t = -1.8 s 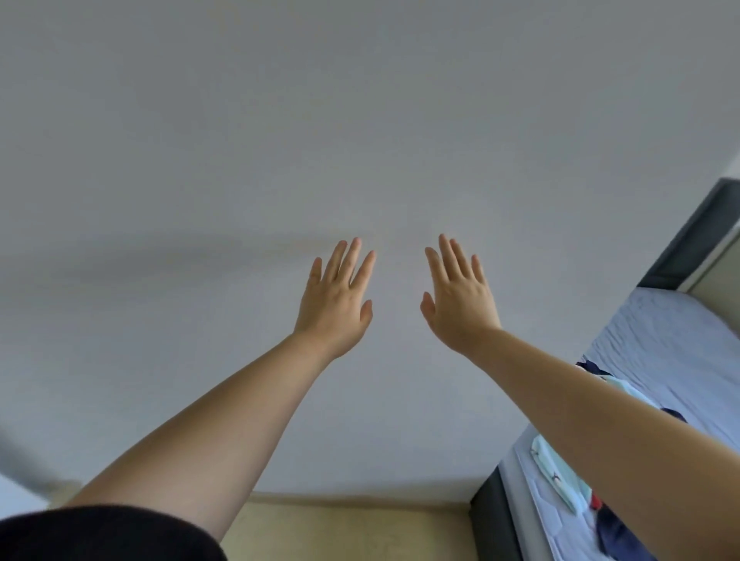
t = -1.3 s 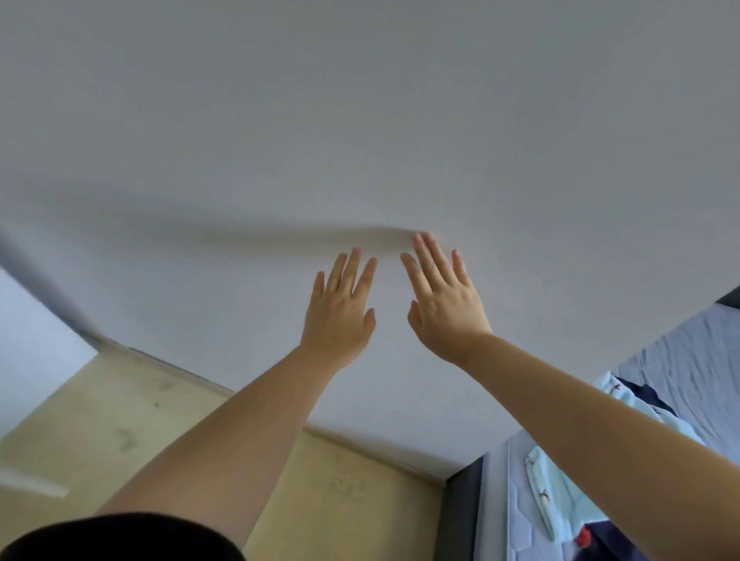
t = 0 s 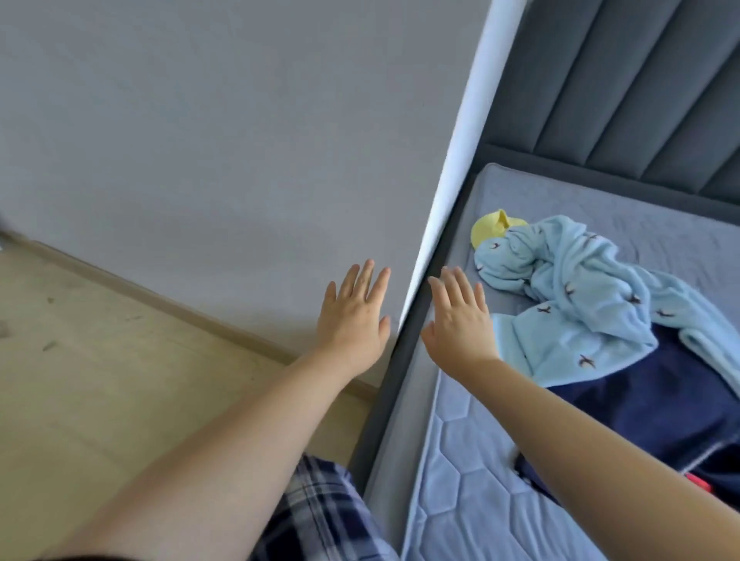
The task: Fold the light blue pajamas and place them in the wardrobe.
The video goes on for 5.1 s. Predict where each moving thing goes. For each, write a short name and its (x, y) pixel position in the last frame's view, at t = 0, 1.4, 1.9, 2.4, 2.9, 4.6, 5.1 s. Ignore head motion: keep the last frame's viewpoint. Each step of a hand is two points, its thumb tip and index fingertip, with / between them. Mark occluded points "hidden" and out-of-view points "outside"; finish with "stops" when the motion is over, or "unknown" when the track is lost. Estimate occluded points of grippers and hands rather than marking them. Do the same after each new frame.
light blue fleece pajama pants: (590, 295) (567, 312) (528, 339) (487, 374) (492, 418) (502, 454) (500, 446)
left hand: (386, 307)/(382, 259) (438, 406)/(451, 406) (421, 405)/(427, 406) (423, 397)/(429, 400) (437, 409)/(442, 399) (424, 384)/(421, 393) (420, 384)/(432, 382)
right hand: (433, 317)/(434, 273) (504, 388)/(532, 355) (496, 472)/(484, 473) (474, 415)/(474, 397) (467, 374)/(490, 348) (462, 393)/(469, 395) (465, 366)/(422, 348)

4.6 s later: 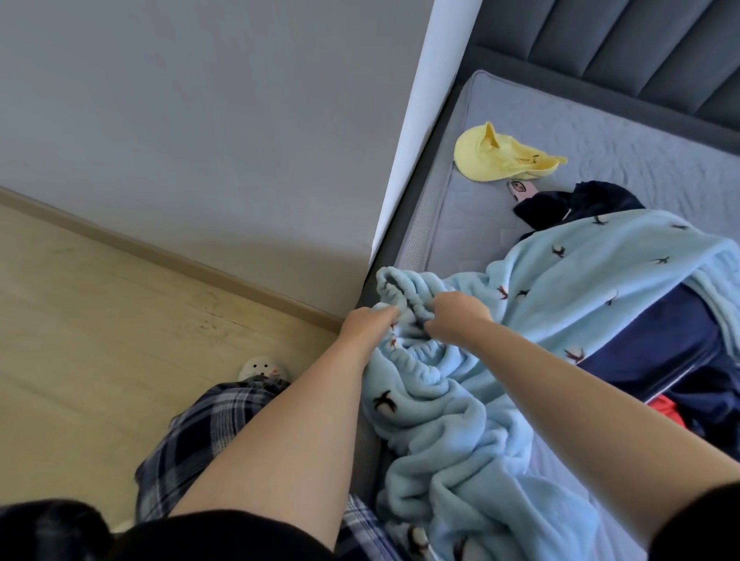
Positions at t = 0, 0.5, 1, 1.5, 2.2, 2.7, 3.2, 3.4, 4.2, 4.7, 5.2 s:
light blue fleece pajama pants: (474, 382) (473, 374) (475, 365) (354, 194) hidden hidden hidden hidden outside outside hidden
left hand: (392, 312)/(389, 323) (388, 313)/(401, 310) (382, 283)/(396, 281) outside unknown
right hand: (434, 321)/(442, 323) (439, 292)/(391, 274) (430, 260)/(434, 267) outside unknown

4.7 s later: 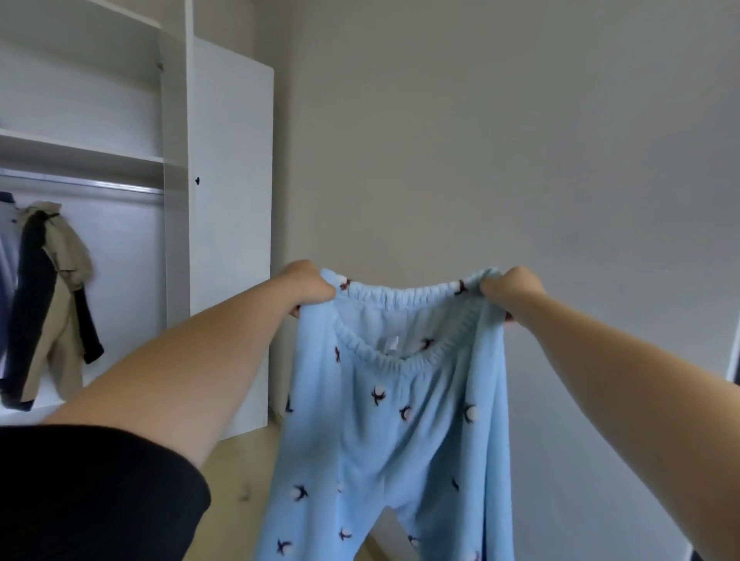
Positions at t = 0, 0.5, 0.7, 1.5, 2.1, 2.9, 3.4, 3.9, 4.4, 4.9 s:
light blue fleece pajama pants: (393, 428) (416, 419) (412, 435) (431, 423) (440, 421) (435, 419) (434, 417) (461, 409) (432, 448) (449, 426)
left hand: (327, 295)/(322, 295) (395, 277)/(391, 279) (421, 289)/(420, 299) (420, 280)/(430, 283) (401, 329)/(403, 318) (411, 274)/(415, 288) (400, 271)/(399, 279) (426, 332)/(436, 331) (418, 346)/(421, 329) (411, 314)/(394, 304)
right hand: (485, 279)/(492, 298) (451, 278)/(463, 286) (434, 286)/(436, 297) (461, 311)/(448, 297) (470, 305)/(456, 295) (484, 249)/(463, 287) (487, 288)/(484, 294) (516, 278)/(509, 285) (504, 389)/(494, 370) (521, 315)/(529, 301)

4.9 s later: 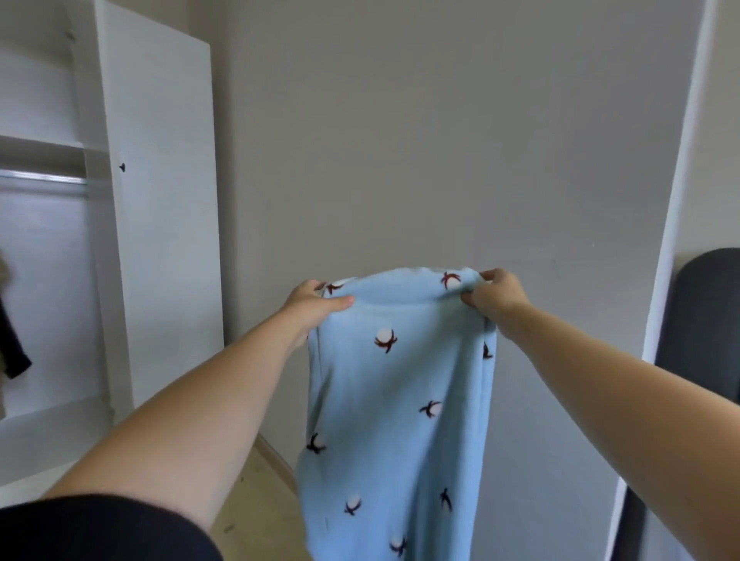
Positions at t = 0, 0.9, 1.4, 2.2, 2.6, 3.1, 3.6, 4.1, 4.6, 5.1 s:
light blue fleece pajama pants: (397, 411) (424, 437) (415, 448) (453, 416) (594, 336) outside outside outside outside outside
left hand: (354, 300)/(339, 291) (363, 318)/(383, 310) (356, 364)/(374, 314) (376, 297)/(398, 288) (526, 162)/(536, 150) outside outside outside outside outside
right hand: (464, 294)/(472, 281) (488, 326)/(487, 327) (494, 379)/(461, 346) (530, 292)/(532, 289) outside outside outside outside outside outside

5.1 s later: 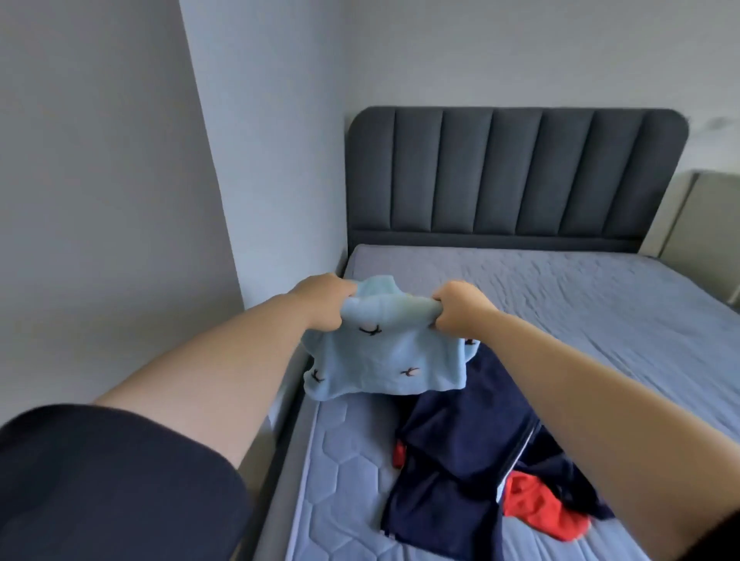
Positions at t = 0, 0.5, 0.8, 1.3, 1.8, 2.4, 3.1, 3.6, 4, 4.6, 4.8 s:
light blue fleece pajama pants: (387, 345) (379, 437) (369, 487) (358, 446) (359, 439) (348, 461) (364, 502) (372, 503) (374, 500) (366, 478) (363, 476)
left hand: (328, 310)/(338, 306) (338, 547)/(349, 537) outside (303, 445)/(279, 423) (324, 475)/(305, 484) (294, 492)/(281, 474) (326, 497)/(325, 475) (347, 455)/(348, 423) (362, 446)/(359, 420) (342, 425)/(347, 414) (312, 397)/(319, 394)
right hand: (442, 321)/(449, 317) (443, 539)/(434, 535) outside (407, 420)/(416, 399) (353, 545)/(360, 467) (364, 549)/(352, 550) (382, 480)/(387, 473) (388, 452)/(397, 461) (387, 375)/(412, 356) (367, 370)/(365, 365) (369, 418)/(368, 408)

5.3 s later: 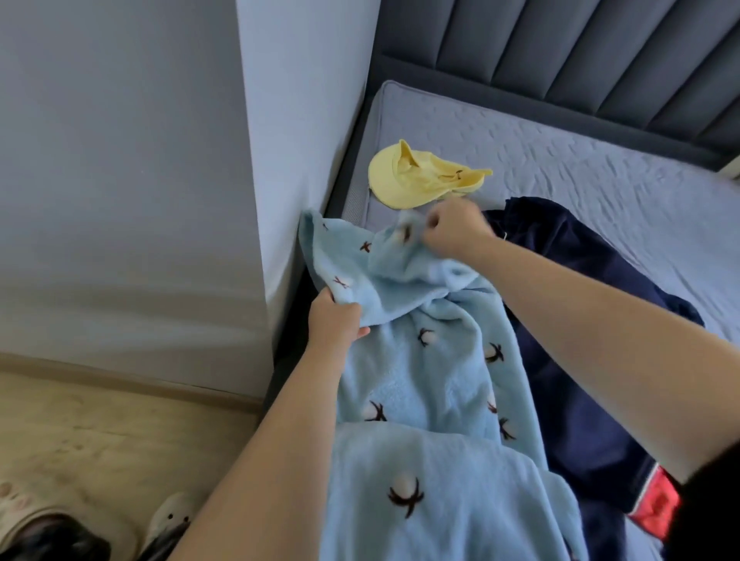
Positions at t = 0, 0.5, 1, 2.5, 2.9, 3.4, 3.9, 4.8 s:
light blue fleece pajama pants: (428, 405) (432, 408) (438, 405) (437, 454) (437, 454) (441, 476) (446, 452) (437, 458)
left hand: (353, 307)/(353, 281) (379, 260)/(388, 243) (372, 304)/(356, 269) (383, 373)/(385, 342) (390, 527)/(401, 457) outside/(382, 549) outside (278, 417)/(323, 415)
right hand: (439, 225)/(439, 236) (399, 304)/(396, 288) (443, 222)/(451, 242) (465, 387)/(453, 359) (438, 457)/(443, 420) outside outside (468, 388)/(459, 357)

